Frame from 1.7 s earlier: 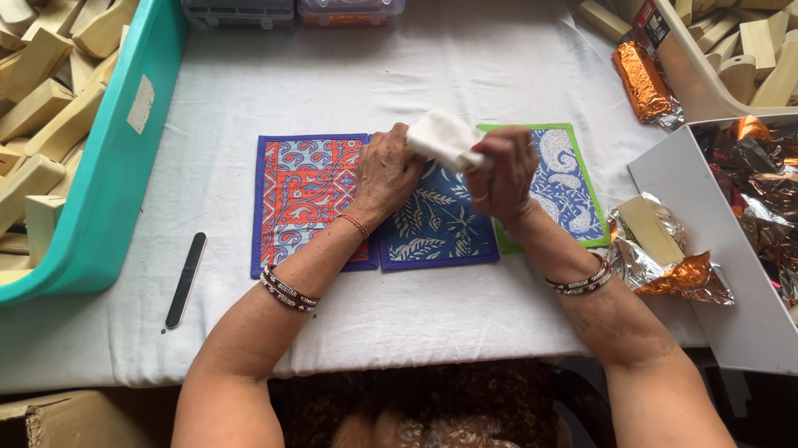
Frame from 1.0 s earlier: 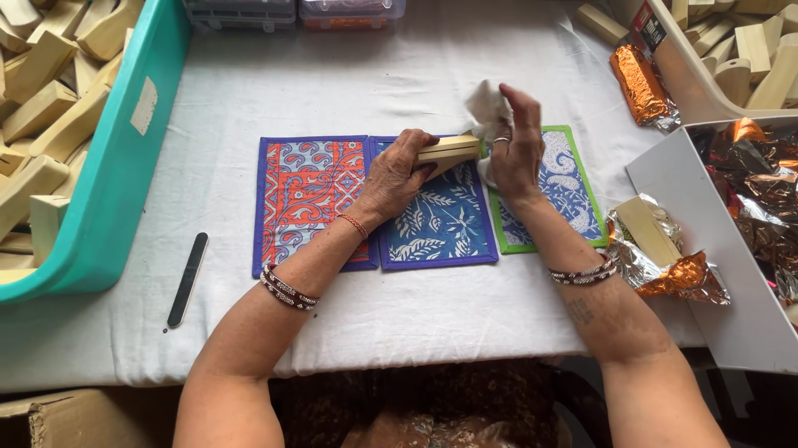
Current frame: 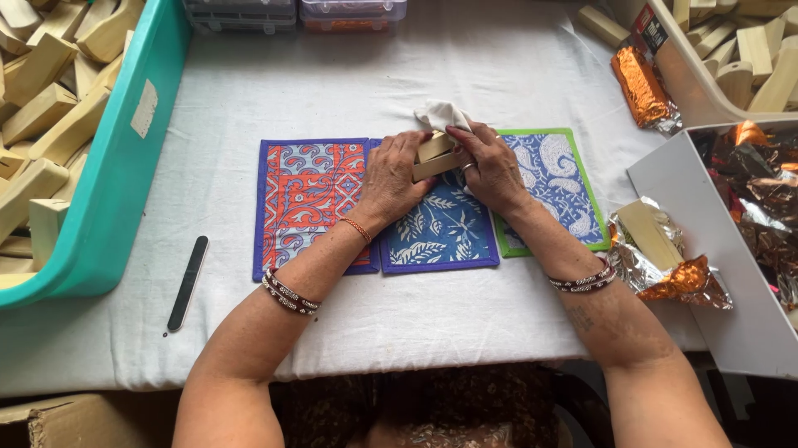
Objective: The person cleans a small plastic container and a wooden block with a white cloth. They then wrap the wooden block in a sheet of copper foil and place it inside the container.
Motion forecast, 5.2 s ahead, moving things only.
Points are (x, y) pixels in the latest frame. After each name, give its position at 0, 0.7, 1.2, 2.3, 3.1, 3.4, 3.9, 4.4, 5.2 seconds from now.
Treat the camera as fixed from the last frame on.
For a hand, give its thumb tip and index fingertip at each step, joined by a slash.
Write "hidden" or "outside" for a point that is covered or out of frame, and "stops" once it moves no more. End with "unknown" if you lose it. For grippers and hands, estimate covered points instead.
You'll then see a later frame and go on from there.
white cloth: (444, 117) (436, 109) (415, 129) (467, 111) (457, 124) (412, 135) (457, 123) (453, 126) (460, 125)
pale wooden block: (436, 156) (434, 150) (419, 166) (445, 159) stops
left hand: (438, 183)/(429, 128) (430, 156)/(419, 139) (431, 182)/(422, 158) (443, 180)/(424, 147) (446, 185)/(423, 147) (426, 187)/(417, 150) (437, 183)/(421, 144) (445, 175)/(418, 144) (447, 172)/(422, 147)
right hand: (455, 148)/(447, 128) (453, 155)/(443, 119) (425, 179)/(415, 135) (477, 131)/(473, 119) (465, 145)/(465, 128) (422, 178)/(416, 141) (469, 133)/(470, 120) (475, 133)/(475, 125) (481, 127)/(479, 122)

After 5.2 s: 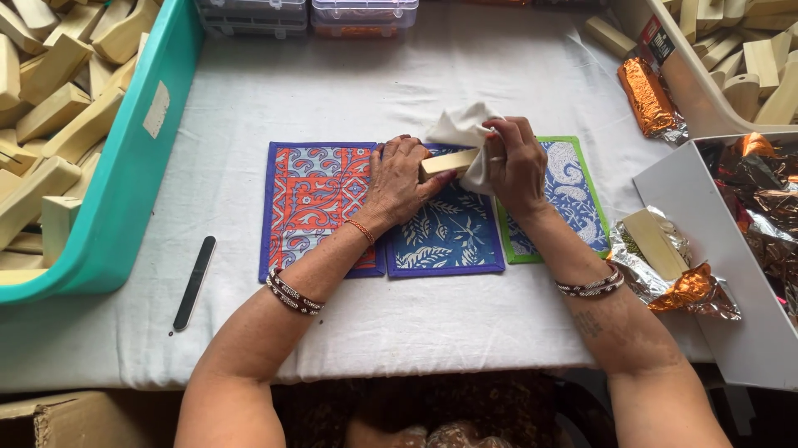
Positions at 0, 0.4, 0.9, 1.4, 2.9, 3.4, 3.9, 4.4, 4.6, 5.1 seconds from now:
white cloth: (468, 132) (429, 143) (475, 170) (428, 124) (410, 133) (500, 97) (441, 158) (456, 160) stops
pale wooden block: (448, 164) (434, 173) (448, 168) (473, 160) hidden (449, 167) hidden hidden hidden hidden
crumpled copper and silver foil wrapper: (671, 275) (671, 275) (671, 275) (671, 275) (671, 275) (671, 275) (671, 275) (671, 275) (648, 278) (645, 278)
left hand: (453, 179)/(428, 154) (444, 165)/(423, 167) (457, 201)/(444, 143) (434, 189)/(432, 146) (440, 191)/(428, 165) (451, 189)/(435, 148) (434, 178)/(439, 139) stops
right hand: (488, 135)/(487, 129) (443, 197)/(443, 150) (453, 181)/(455, 151) (440, 165)/(438, 141) (433, 180)/(430, 152) (503, 123)/(511, 104) (453, 163)/(461, 143) (637, 219)/(627, 209) (651, 265)/(643, 251) (660, 275)/(643, 261)

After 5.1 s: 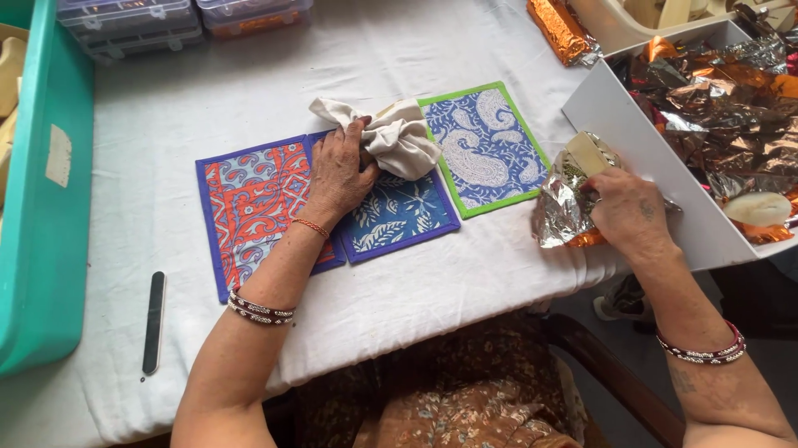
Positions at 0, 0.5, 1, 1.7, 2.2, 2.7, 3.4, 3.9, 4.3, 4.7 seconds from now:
white cloth: (389, 134) (389, 134) (389, 134) (389, 134) (350, 124) (391, 123) (401, 122) (401, 121) (410, 126) (409, 129)
left hand: (375, 161)/(366, 116) (378, 161)/(365, 117) (376, 165)/(367, 118) (380, 171)/(367, 118) (381, 154)/(358, 108) (407, 165)/(396, 145) (402, 169)/(392, 139) (407, 170)/(399, 151) (394, 175)/(381, 136) (390, 172)/(391, 135)
right hand: (606, 198)/(588, 189) (559, 186)/(549, 171) (531, 303)/(519, 312) (548, 187)/(557, 158) (456, 79)/(378, 79) (442, 135)/(373, 111) (435, 146)/(364, 131) (437, 148)/(367, 127) (396, 197)/(353, 148) (398, 202)/(349, 155)

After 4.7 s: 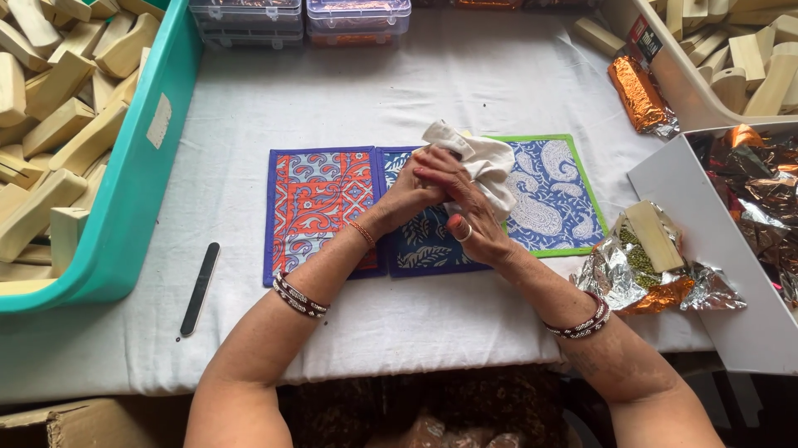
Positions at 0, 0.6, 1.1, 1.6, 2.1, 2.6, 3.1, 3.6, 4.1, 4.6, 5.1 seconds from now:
white cloth: (481, 159) (485, 157) (450, 155) (492, 145) (456, 159) (400, 158) (400, 158) (400, 158) (418, 154) (471, 127) (447, 134)
pale wooden block: hidden hidden hidden (449, 153) (428, 156) (452, 140) (452, 139) (446, 131) (441, 142) (436, 152) (431, 165)
left hand: (445, 195)/(453, 161) (452, 189)/(448, 149) (438, 182)/(433, 128) (440, 175)/(425, 123) (435, 178)/(420, 129) (427, 173)/(413, 140) (428, 177)/(413, 138) (431, 170)/(414, 137) (428, 174)/(412, 129) (429, 172)/(409, 118) (435, 187)/(420, 125)
right hand: (457, 225)/(416, 172) (460, 222)/(421, 167) (446, 187)/(456, 135) (512, 161)/(508, 133) (455, 163)/(446, 140) (487, 106)/(484, 102) (499, 114)/(492, 113) (430, 204)/(427, 167) (421, 187)/(412, 140) (481, 139)/(484, 111) (453, 151)/(455, 139)

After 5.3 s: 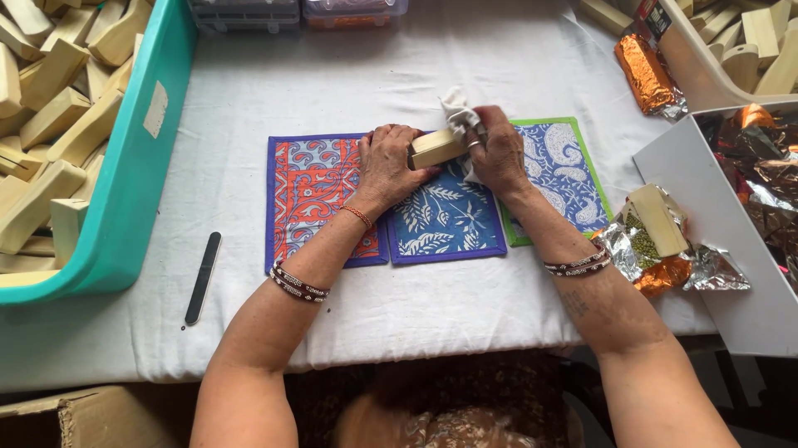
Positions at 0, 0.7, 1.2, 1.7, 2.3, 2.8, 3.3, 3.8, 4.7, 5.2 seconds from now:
white cloth: (461, 117) (464, 114) (444, 117) (417, 126) (469, 98) (448, 108) (449, 109) (425, 119) (475, 103) (441, 119)
pale wooden block: (438, 148) (445, 143) (436, 146) (437, 143) (438, 140) (436, 141) (440, 145) (433, 148) (439, 131) (440, 146)
left hand: (439, 175)/(422, 139) (444, 168)/(420, 136) (438, 168)/(418, 133) (432, 166)/(411, 131) (428, 160)/(421, 127) (436, 163)/(417, 128) (442, 167)/(425, 127) (434, 169)/(418, 135) (428, 155)/(420, 127) (435, 167)/(424, 131)
right hand: (468, 128)/(471, 115) (484, 115)/(484, 111) (457, 126)/(457, 117) (439, 145)/(426, 123) (478, 111)/(478, 97) (469, 122)/(466, 110) (465, 121)/(464, 108) (453, 132)/(452, 122) (490, 113)/(488, 99) (463, 121)/(465, 123)

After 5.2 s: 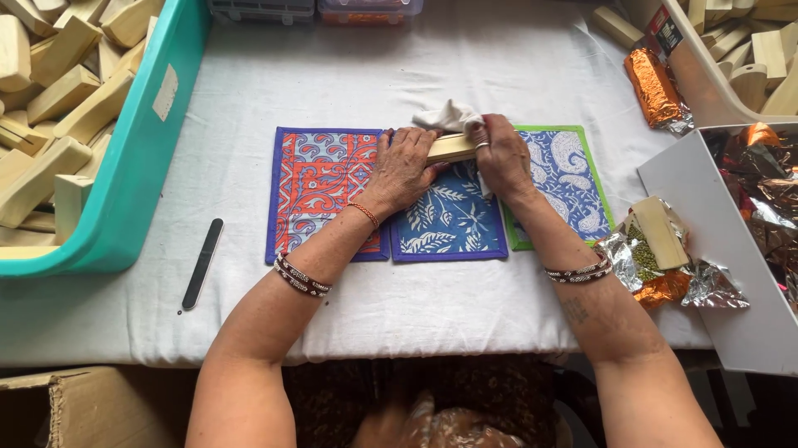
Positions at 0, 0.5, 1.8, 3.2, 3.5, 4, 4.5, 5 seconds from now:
white cloth: (454, 119) (473, 100) (431, 117) (493, 113) stops
pale wooden block: (451, 147) (455, 128) (445, 150) (437, 144) (432, 145) (437, 143) (441, 129) (431, 145)
left hand: (445, 167)/(436, 131) (449, 137)/(446, 120) (445, 171)/(431, 131) (441, 161)/(429, 126) (437, 165)/(426, 116) (439, 161)/(434, 113) (449, 151)/(426, 97) (439, 154)/(429, 120)
right hand: (476, 123)/(478, 126) (497, 114)/(492, 91) (464, 134)/(460, 126) (435, 162)/(445, 114) (433, 172)/(436, 118) (453, 166)/(443, 113) (435, 161)/(446, 125) (440, 170)/(435, 124)

